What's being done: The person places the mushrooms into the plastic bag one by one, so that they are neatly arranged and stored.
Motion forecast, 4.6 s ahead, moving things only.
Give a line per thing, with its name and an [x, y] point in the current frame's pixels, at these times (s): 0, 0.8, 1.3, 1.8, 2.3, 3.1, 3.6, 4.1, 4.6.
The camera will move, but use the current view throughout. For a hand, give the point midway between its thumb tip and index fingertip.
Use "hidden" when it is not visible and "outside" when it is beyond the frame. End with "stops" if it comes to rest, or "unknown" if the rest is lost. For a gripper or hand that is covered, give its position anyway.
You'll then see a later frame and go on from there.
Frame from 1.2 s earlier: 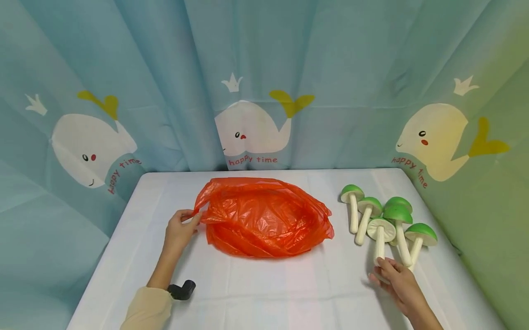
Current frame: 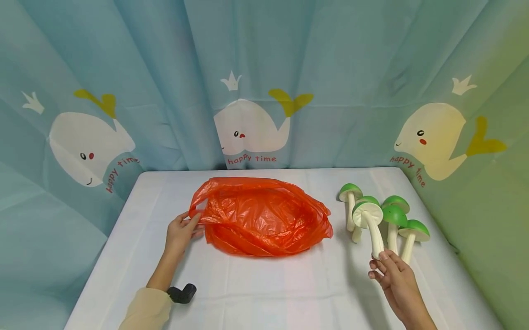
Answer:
green-capped toy mushroom: [372, 225] [327, 224] [298, 217] [276, 217] [272, 215] [260, 214] [257, 215] [242, 210] [237, 209]
left hand: [193, 213] [194, 220] [198, 216] [208, 214] [205, 221] [207, 224] [208, 230] stops
right hand: [378, 254] [330, 255] [304, 249] [284, 244] [277, 240] [263, 237] [259, 237] [245, 230] [240, 229]

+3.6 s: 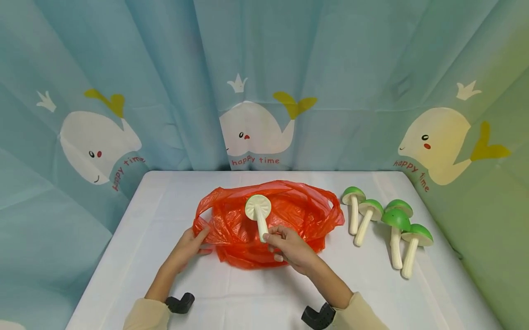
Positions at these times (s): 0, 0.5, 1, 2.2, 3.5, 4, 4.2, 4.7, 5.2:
green-capped toy mushroom: [260, 215] [245, 210] [240, 209] [236, 216] stops
left hand: [211, 229] [210, 228] [211, 229] [206, 227] [205, 219] [203, 219] stops
right hand: [262, 237] [248, 230] [243, 229] [260, 227] [283, 230] [360, 223] [389, 237] [402, 256] [404, 269]

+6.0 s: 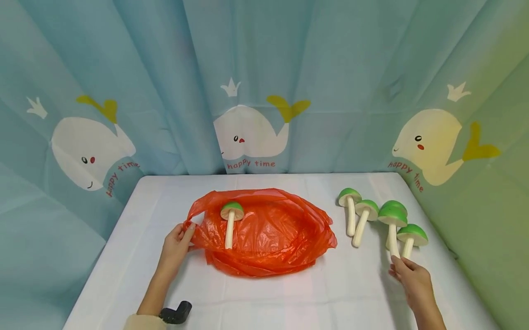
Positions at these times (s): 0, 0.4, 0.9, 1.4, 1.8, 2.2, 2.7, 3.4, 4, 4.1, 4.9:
green-capped toy mushroom: [393, 225] [400, 228] [393, 230] [387, 235] [373, 229] [369, 224] [341, 227] [295, 227] [266, 219] [261, 217] [252, 218]
right hand: [394, 259] [399, 250] [387, 250] [374, 251] [369, 251] [364, 251] [341, 257] [297, 255] [267, 241] [262, 239] [253, 241]

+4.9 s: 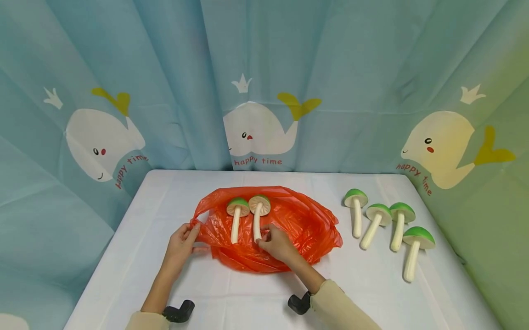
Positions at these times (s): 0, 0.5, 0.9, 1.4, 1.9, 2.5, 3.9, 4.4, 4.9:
right hand: [258, 237] [256, 240] [258, 238] [258, 235] [257, 231] [256, 228] [361, 234] [359, 235] [364, 231]

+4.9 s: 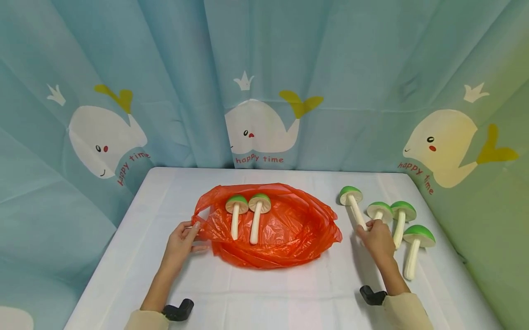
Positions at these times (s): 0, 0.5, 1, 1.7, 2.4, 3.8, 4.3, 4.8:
green-capped toy mushroom: [354, 204] [361, 205] [362, 204] [377, 208] [338, 226] [285, 205] [281, 207] [278, 210]
right hand: [364, 229] [375, 219] [386, 225] [372, 229] [319, 252] [282, 226] [279, 224] [275, 230]

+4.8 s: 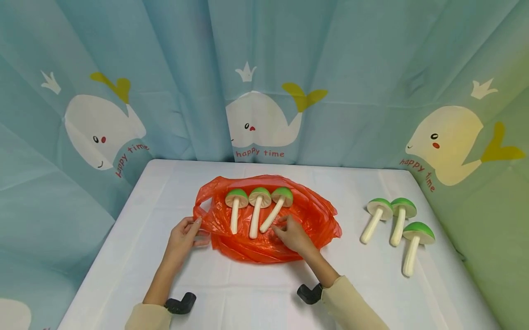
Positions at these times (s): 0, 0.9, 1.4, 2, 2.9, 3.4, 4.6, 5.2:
green-capped toy mushroom: [415, 242] [415, 242] [415, 242] [415, 242] [417, 243] [428, 243] [402, 218] [369, 211]
right hand: [275, 225] [310, 231] [350, 225] [399, 251] [409, 273] [419, 258] [393, 249] [368, 245]

